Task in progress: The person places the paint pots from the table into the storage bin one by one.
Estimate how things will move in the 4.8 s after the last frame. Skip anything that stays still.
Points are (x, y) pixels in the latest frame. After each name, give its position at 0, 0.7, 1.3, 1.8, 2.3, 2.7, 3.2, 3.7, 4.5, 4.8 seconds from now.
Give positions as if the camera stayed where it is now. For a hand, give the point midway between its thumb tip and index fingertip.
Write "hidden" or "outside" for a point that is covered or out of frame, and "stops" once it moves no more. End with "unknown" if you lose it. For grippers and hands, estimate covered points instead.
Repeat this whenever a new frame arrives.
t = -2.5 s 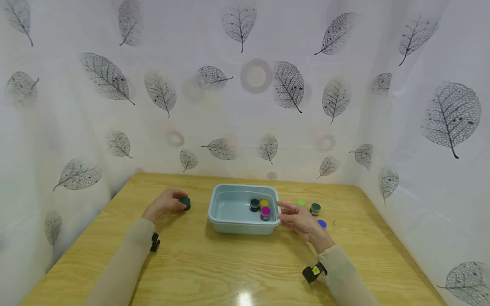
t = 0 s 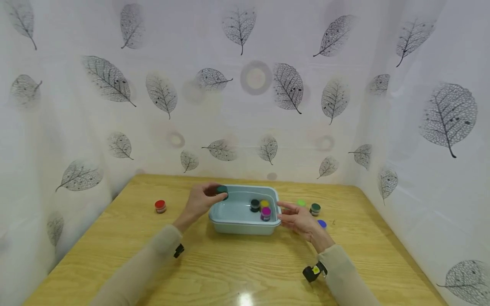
dark teal paint pot: (222, 192) (234, 199) (245, 205) (248, 208) (250, 211) (252, 213) stops
left hand: (224, 192) (236, 199) (248, 206) (251, 208) (252, 212) (253, 214) (252, 214) (252, 213) (251, 203) (248, 197)

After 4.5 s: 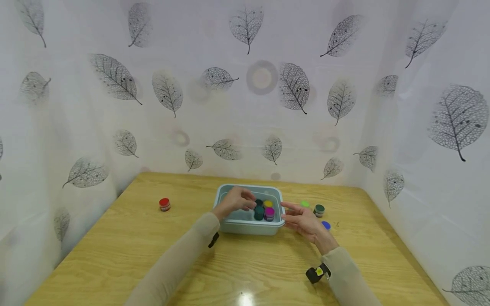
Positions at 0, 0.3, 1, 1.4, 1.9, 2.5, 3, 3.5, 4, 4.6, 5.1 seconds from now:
red paint pot: (165, 204) (165, 204) (165, 204) (165, 204) (165, 204) (165, 204) (165, 204) (165, 203) (165, 204) (172, 201) (181, 195)
left hand: (255, 203) (253, 196) (233, 188) (219, 190) (204, 190) (179, 189) (167, 190) (167, 201) (167, 204) (172, 200) (183, 195)

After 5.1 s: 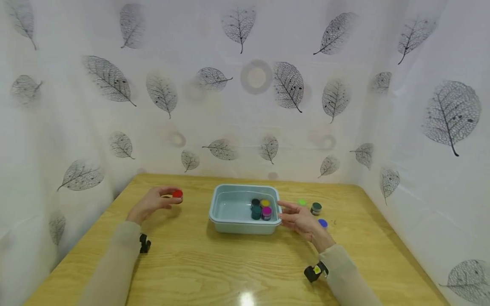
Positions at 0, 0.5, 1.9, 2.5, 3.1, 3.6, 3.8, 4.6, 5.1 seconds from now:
red paint pot: (177, 196) (188, 193) (208, 186) (220, 191) (231, 191) (238, 194) (241, 197) (243, 201) (244, 205)
left hand: (179, 196) (190, 191) (212, 184) (225, 191) (236, 191) (241, 194) (244, 197) (246, 202) (245, 207)

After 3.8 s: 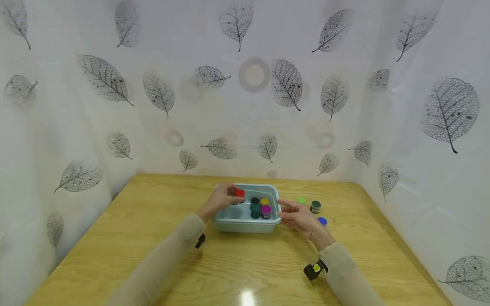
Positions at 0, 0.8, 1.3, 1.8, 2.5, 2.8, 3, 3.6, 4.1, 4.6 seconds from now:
left hand: (243, 197) (245, 202) (245, 206) (244, 205) (240, 203) (238, 196) (238, 191) (226, 189) (215, 197) (213, 200)
right hand: (278, 207) (278, 207) (278, 208) (278, 207) (277, 208) (277, 208) (278, 207) (291, 204) (300, 208) (297, 213)

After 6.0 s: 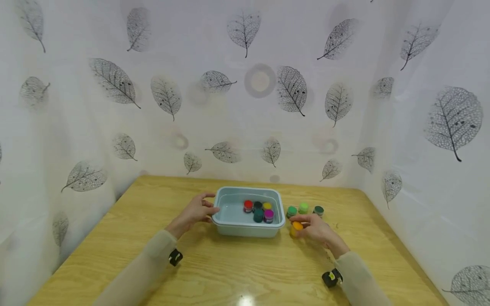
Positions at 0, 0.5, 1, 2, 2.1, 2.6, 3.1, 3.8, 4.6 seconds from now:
orange paint pot: (296, 229) (295, 216) (293, 208) (270, 204) (268, 205) (261, 209) (255, 208) (249, 210) (247, 214)
right hand: (292, 228) (290, 214) (287, 205) (265, 203) (262, 204) (256, 207) (250, 207) (245, 209) (245, 212)

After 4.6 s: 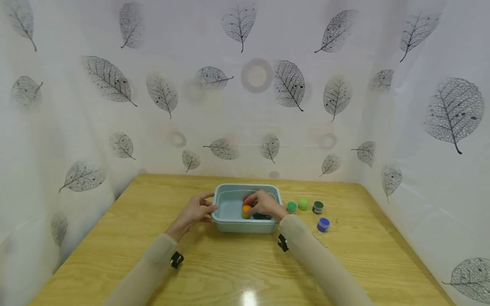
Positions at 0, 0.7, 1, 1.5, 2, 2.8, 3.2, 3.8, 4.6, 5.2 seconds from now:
blue paint pot: (323, 224) (323, 224) (323, 224) (323, 224) (323, 224) (323, 224) (323, 224) (323, 225) (312, 221) (301, 212)
right hand: (244, 209) (246, 208) (250, 204) (266, 198) (285, 201) (313, 211) (320, 220) (320, 229) (311, 225) (298, 213)

